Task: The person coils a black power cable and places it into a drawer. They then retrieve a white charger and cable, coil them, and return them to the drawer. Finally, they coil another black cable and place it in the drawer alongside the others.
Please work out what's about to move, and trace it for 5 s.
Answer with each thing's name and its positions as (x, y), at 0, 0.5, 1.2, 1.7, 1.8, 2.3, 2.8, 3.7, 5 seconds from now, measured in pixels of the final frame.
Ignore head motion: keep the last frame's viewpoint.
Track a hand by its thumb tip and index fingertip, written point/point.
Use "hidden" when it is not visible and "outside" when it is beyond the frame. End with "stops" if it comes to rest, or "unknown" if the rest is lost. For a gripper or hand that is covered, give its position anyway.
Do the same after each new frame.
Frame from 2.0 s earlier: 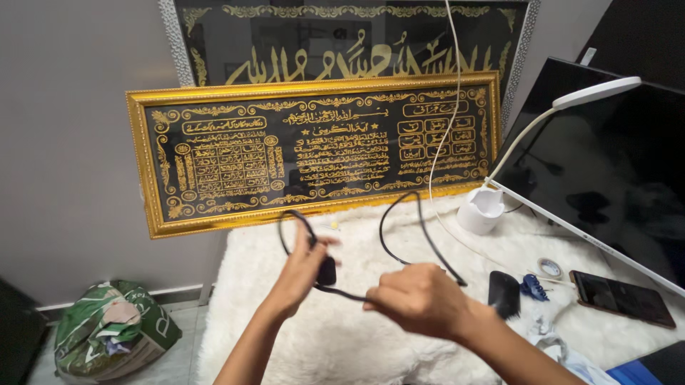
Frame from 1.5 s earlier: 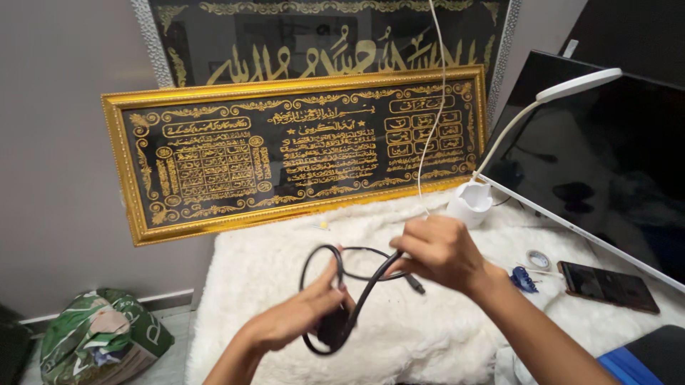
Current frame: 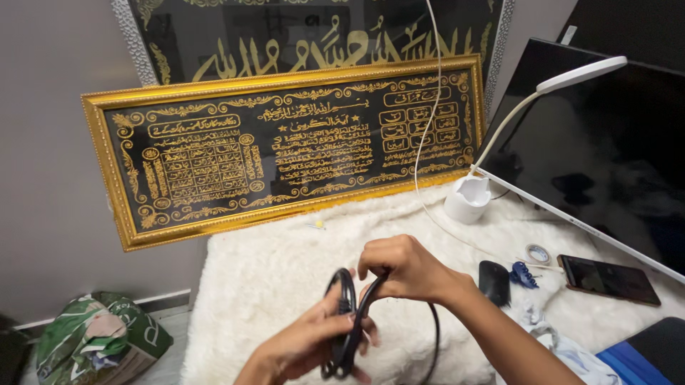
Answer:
black power cable: (347, 321) (340, 324) (356, 326) (299, 287) (300, 285) (311, 300) (339, 312) (370, 322) (388, 320)
left hand: (352, 317)/(361, 280) (318, 300)/(365, 280) (338, 314)/(380, 277) (283, 250)/(280, 216) (306, 256)/(282, 219) (333, 276)/(304, 240) (363, 298)/(338, 255) (338, 330)/(366, 297) (358, 281)/(360, 262)
right hand: (361, 300)/(369, 275) (396, 243)/(393, 246) (385, 262)/(384, 265) (342, 370)/(340, 320) (344, 384)/(331, 339) (376, 366)/(364, 366) (384, 316)/(379, 354) (387, 303)/(365, 287) (411, 271)/(391, 261)

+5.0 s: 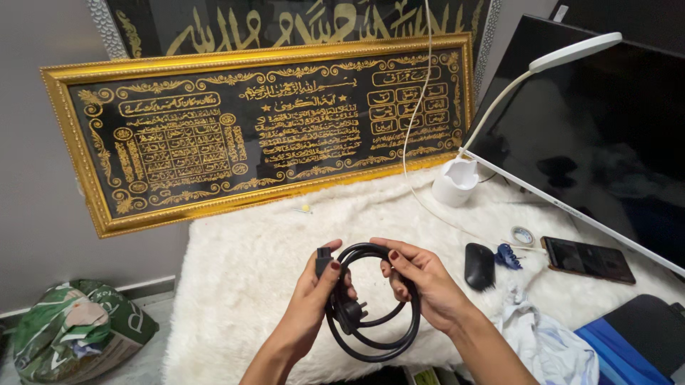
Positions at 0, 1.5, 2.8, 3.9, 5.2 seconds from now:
black power cable: (369, 303) (367, 296) (356, 363) outside outside
white box with green contents: (425, 378) (425, 378) (425, 378) (425, 378) outside
left hand: (339, 265)/(342, 245) (338, 294)/(344, 252) (314, 303)/(339, 325) outside outside
right hand: (393, 254)/(373, 244) (395, 245)/(375, 237) (367, 305)/(350, 297) outside (395, 384)/(380, 384)

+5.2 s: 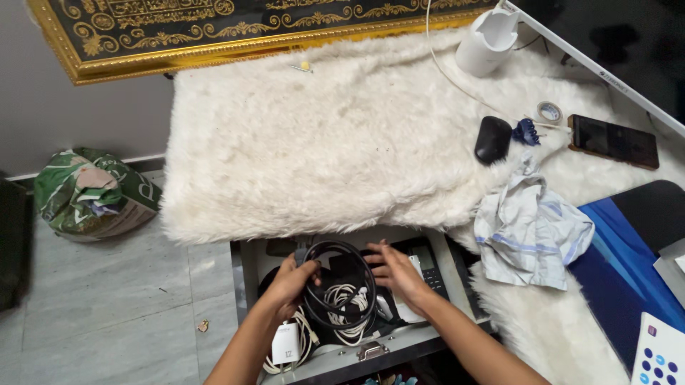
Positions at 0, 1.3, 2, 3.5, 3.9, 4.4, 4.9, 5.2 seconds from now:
black power cable: (338, 287) (297, 277) (301, 273) (280, 292) (279, 291) (301, 278) (362, 296) (351, 311)
coiled white cable: (347, 312) (347, 312) (347, 312) (347, 312) (344, 318) (369, 297) (424, 284) (394, 293)
white box with green contents: (410, 293) (411, 288) (431, 274) (437, 275) stops
left hand: (317, 264)/(317, 262) (275, 268)/(275, 270) (280, 261)/(277, 263) (256, 281)/(254, 281) (255, 280)/(255, 280) (279, 264)/(278, 263) (344, 279)/(344, 275) (341, 294)/(339, 287)
right hand: (383, 249)/(370, 250) (426, 286)/(429, 268) (431, 277)/(428, 259) (353, 310)/(347, 277) (365, 316)/(353, 291) (381, 291)/(381, 263) (427, 285)/(425, 256) (401, 293)/(401, 264)

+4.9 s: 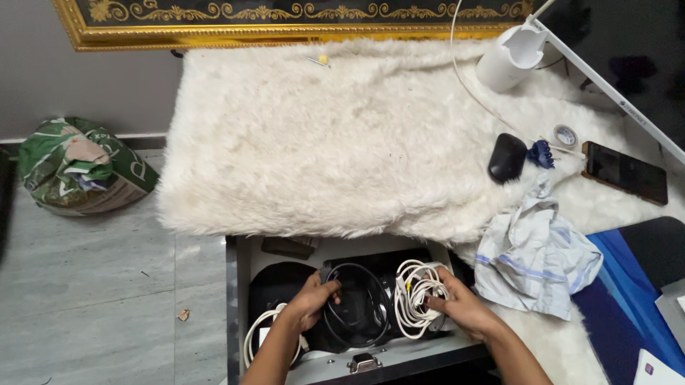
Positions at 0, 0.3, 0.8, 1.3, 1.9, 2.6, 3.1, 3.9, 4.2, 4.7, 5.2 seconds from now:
black power cable: (355, 305) (341, 318) (341, 324) (342, 329) (348, 332) (344, 321) stops
coiled white cable: (420, 298) (388, 304) (348, 312) (343, 318) (344, 315) (349, 309) stops
left hand: (338, 285)/(338, 281) (333, 300)/(331, 291) (323, 290)/(322, 287) (325, 305)/(317, 288) (326, 303)/(322, 296) (344, 245)/(350, 221) (336, 150)/(351, 119) (319, 308)/(318, 269) (251, 302)/(251, 270) (290, 316)/(276, 281) (290, 323)/(269, 287)
right hand: (424, 300)/(423, 270) (396, 306)/(398, 275) (362, 310)/(359, 287) (366, 314)/(353, 293) (355, 317)/(351, 281) (373, 258)/(365, 242) (553, 165)/(562, 147) (359, 297)/(364, 256) (426, 290)/(430, 267) (408, 305)/(414, 265) (407, 310)/(417, 268)

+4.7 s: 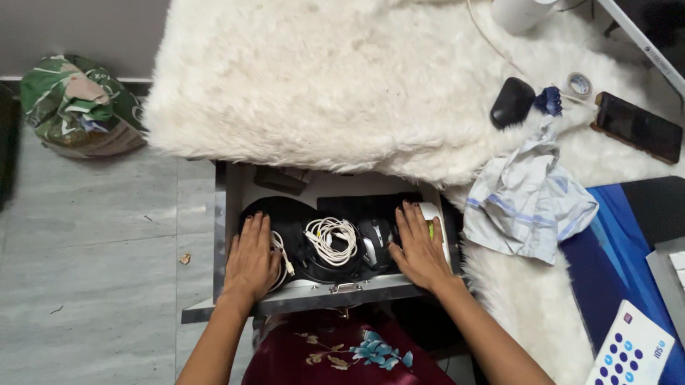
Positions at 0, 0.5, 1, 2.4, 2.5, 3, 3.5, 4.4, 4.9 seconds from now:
pale cloth with blue stripes: (527, 198) (527, 198) (527, 198) (651, 159) (619, 196) (628, 199) (628, 199) (448, 141) (418, 150)
plain black computer mouse: (513, 103) (513, 103) (513, 103) (513, 103) (513, 103) (505, 100) (482, 112) (435, 118) (409, 121)
left hand: (278, 249)/(265, 217) (277, 254)/(258, 221) (327, 247)/(312, 210) (242, 236)/(213, 210) (244, 232)/(217, 206) (356, 195)/(357, 165) (443, 91)/(468, 98) (419, 124)/(458, 131) (390, 111)/(434, 122)
right hand: (391, 246)/(401, 209) (390, 250)/(403, 212) (331, 264)/(337, 215) (622, 187)/(630, 164) (601, 189)/(609, 170) (486, 109)/(527, 83) (461, 142)/(507, 100) (439, 167)/(452, 135) (409, 177)/(423, 148)

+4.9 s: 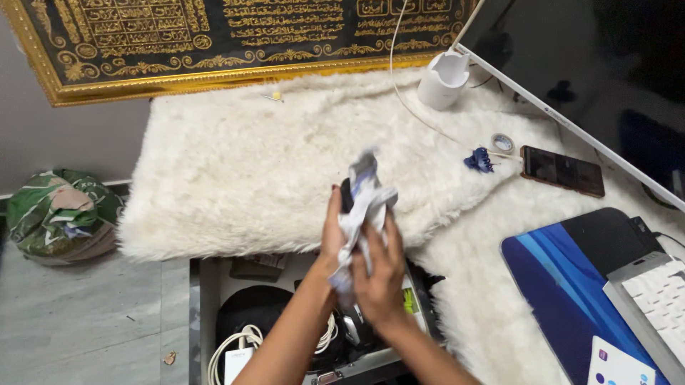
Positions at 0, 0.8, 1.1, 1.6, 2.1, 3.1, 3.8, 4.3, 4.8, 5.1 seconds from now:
pale cloth with blue stripes: (362, 219) (368, 273) (358, 262) (384, 205) (576, 250) stops
plain black computer mouse: (347, 197) (359, 216) (344, 229) (359, 261) (333, 296) (321, 268) stops
left hand: (336, 186)/(378, 190) (340, 206)/(343, 195) (334, 211)/(346, 193) (346, 229)/(376, 228) (329, 271)/(316, 247) (258, 310)/(247, 296) (247, 320)/(244, 306) (238, 353)/(241, 332) (164, 374)/(149, 347) (176, 370)/(163, 344)
right hand: (356, 246)/(366, 217) (387, 227)/(381, 217) (363, 271)/(367, 243) (407, 197)/(422, 174) (534, 235)/(547, 224) (333, 288)/(332, 250) (332, 283)/(316, 259) (366, 298)/(357, 285) (425, 297)/(420, 277) (424, 295)/(418, 277)

